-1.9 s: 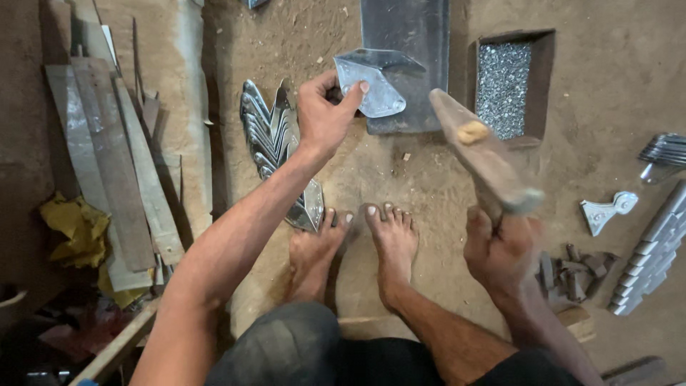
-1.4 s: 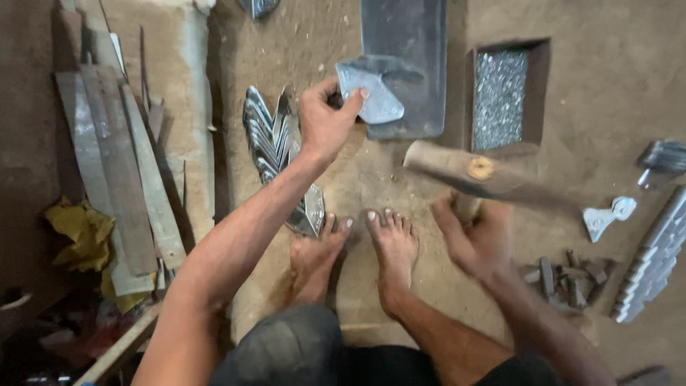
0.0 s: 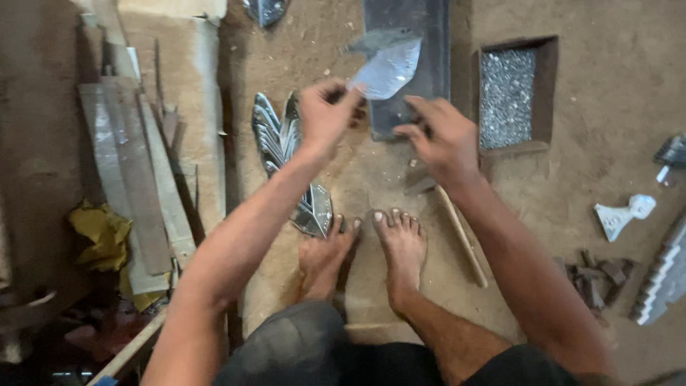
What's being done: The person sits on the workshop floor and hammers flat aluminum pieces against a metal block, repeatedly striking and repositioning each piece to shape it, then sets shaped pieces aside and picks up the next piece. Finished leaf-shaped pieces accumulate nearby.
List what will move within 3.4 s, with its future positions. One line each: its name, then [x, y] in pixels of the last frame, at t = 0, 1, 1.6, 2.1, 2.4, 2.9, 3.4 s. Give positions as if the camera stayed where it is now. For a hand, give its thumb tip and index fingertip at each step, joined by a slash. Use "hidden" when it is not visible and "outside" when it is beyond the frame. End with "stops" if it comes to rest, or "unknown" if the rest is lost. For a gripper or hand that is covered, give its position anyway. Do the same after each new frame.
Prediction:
wooden-handled hammer: [450, 214] [480, 169] [477, 172] [433, 141] [458, 195] [453, 198] [454, 192]
folded leaf-shaped aluminum piece: [386, 64] [390, 100] [390, 98] [388, 95] [386, 86] [319, 209] [309, 206]
long stack of leaf-shaped aluminum pieces: [285, 155] [285, 155] [285, 155] [285, 155] [285, 155] [285, 155] [298, 187]
left hand: [359, 85]/[361, 91] [372, 109]/[358, 119] [371, 106]/[360, 115] [371, 103]/[364, 110] [375, 103]/[357, 79] [324, 182]/[308, 174] [318, 148]/[286, 124]
right hand: [404, 129]/[410, 108] [474, 205]/[479, 194] [474, 201]/[487, 188] [443, 181]/[456, 182] [463, 222]/[474, 212] [461, 211]/[470, 203] [458, 200]/[470, 194]

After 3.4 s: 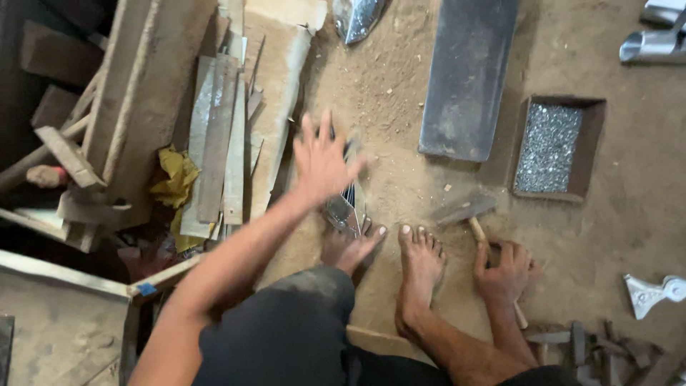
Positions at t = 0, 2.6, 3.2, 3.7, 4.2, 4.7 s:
long stack of leaf-shaped aluminum pieces: [345, 184] outside hidden hidden hidden hidden
left hand: [365, 162]/[342, 136] [111, 209]/[34, 179] [219, 42]/[170, 13] [217, 27]/[171, 10] [208, 29]/[172, 34] [197, 15]/[151, 14]
right hand: [483, 245]/[496, 242] [484, 150]/[503, 127] outside unknown

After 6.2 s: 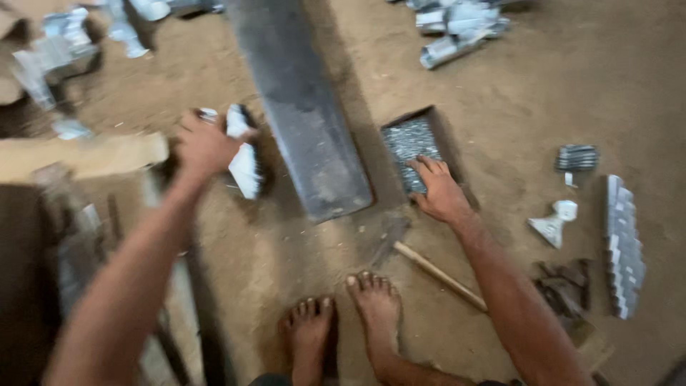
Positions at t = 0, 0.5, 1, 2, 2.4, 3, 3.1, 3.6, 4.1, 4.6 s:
wooden-handled hammer: [420, 261] [420, 261] [420, 261] [420, 261] [420, 261] [420, 261] [420, 261] [413, 255] [396, 230] [385, 228]
stack of folded aluminum pieces: [240, 152] [229, 171] [197, 181] stops
folded leaf-shaped aluminum piece: hidden hidden [257, 189] [254, 176] [283, 220] [253, 200] [258, 205] [320, 145] [329, 171] [328, 176]
left hand: [255, 133]/[214, 118] [285, 219]/[254, 165] [265, 218]/[243, 183] [248, 211]/[236, 172] [294, 244]/[262, 192] [254, 233]/[242, 198] [249, 219]/[246, 194] [306, 162]/[294, 148] [310, 186]/[306, 178] [310, 193]/[307, 177]
right hand: [415, 193]/[412, 165] [417, 183]/[416, 172] [448, 161]/[443, 159] [435, 190]/[435, 184] [430, 194]/[430, 187] [328, 202]/[326, 189] [342, 210]/[343, 192] [424, 279]/[436, 272] [413, 269]/[421, 276] [398, 261]/[408, 259]

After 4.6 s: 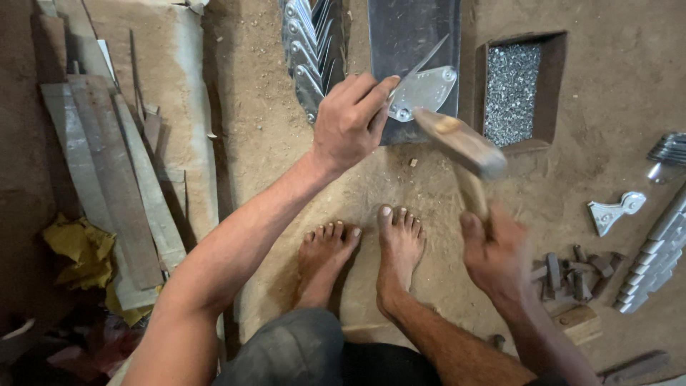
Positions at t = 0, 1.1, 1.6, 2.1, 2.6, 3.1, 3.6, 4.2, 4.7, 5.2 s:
wooden-handled hammer: [467, 172] [472, 178] [434, 187] [434, 239] [434, 239] [434, 239] [448, 220] [483, 185] [448, 149] [560, 221]
folded leaf-shaped aluminum piece: [420, 86] [425, 86] [422, 88] [385, 94] [381, 96] [372, 86] stops
left hand: [388, 101]/[393, 79] [392, 91]/[399, 72] [390, 88]/[394, 69] [373, 97]/[365, 103] [369, 97]/[365, 101] [357, 89]/[359, 89] [367, 91]/[360, 100] [367, 91]/[360, 100] [366, 90]/[360, 97] [367, 87]/[360, 94]
right hand: [465, 212]/[472, 213] [462, 209]/[482, 197] [439, 222]/[450, 229] [459, 217]/[458, 215] [436, 160]/[436, 148] [451, 176]/[449, 172] [457, 256]/[463, 245] [465, 203]/[468, 204] [456, 204]/[465, 207] [486, 227]/[494, 229]

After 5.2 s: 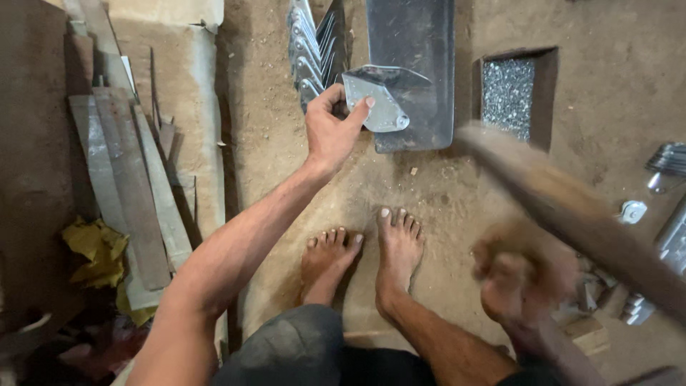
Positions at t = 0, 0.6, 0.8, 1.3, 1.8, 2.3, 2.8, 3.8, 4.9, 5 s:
wooden-handled hammer: [547, 220] [438, 239] [434, 235] [434, 235] [436, 239] [457, 165] [468, 175] [433, 241] stops
folded leaf-shaped aluminum piece: [378, 98] [391, 74] [399, 80] [372, 71] [386, 100] [387, 102] [389, 101] [362, 88] [284, 204] [284, 204]
left hand: [369, 100]/[363, 106] [375, 94]/[348, 50] [376, 94]/[359, 64] [358, 84]/[355, 89] [376, 111]/[368, 118] [379, 110]/[366, 117] [377, 109]/[365, 113] [350, 104]/[344, 100] [305, 107]/[304, 81] [323, 110]/[310, 79]
right hand: [482, 230]/[491, 233] [459, 248]/[459, 243] [467, 234]/[465, 225] [409, 135]/[414, 120] [449, 267]/[460, 264] [461, 213]/[469, 221] [467, 210]/[477, 210] [476, 234]/[470, 228] [418, 138]/[420, 127] [414, 127]/[415, 112]

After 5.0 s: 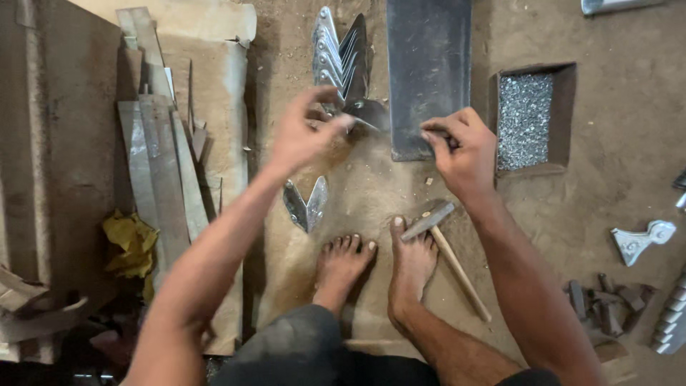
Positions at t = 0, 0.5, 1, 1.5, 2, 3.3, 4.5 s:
wooden-handled hammer: [446, 250] [441, 241] [456, 241] [483, 186] [478, 182] [478, 182] [445, 239]
folded leaf-shaped aluminum piece: [362, 116] [362, 144] [424, 100] [439, 103] [444, 107] [446, 109] [430, 108]
left hand: [345, 120]/[333, 92] [348, 138]/[346, 105] [408, 87]/[392, 64] [420, 112]/[415, 91] [422, 119]/[424, 95] [417, 120]/[430, 88] [406, 108]/[392, 68]
right hand: [431, 138]/[433, 123] [448, 261]/[460, 249] [463, 276]/[476, 276] [487, 239]/[484, 239] [482, 230]/[491, 234] [479, 226]/[491, 234] [473, 259]/[475, 256]

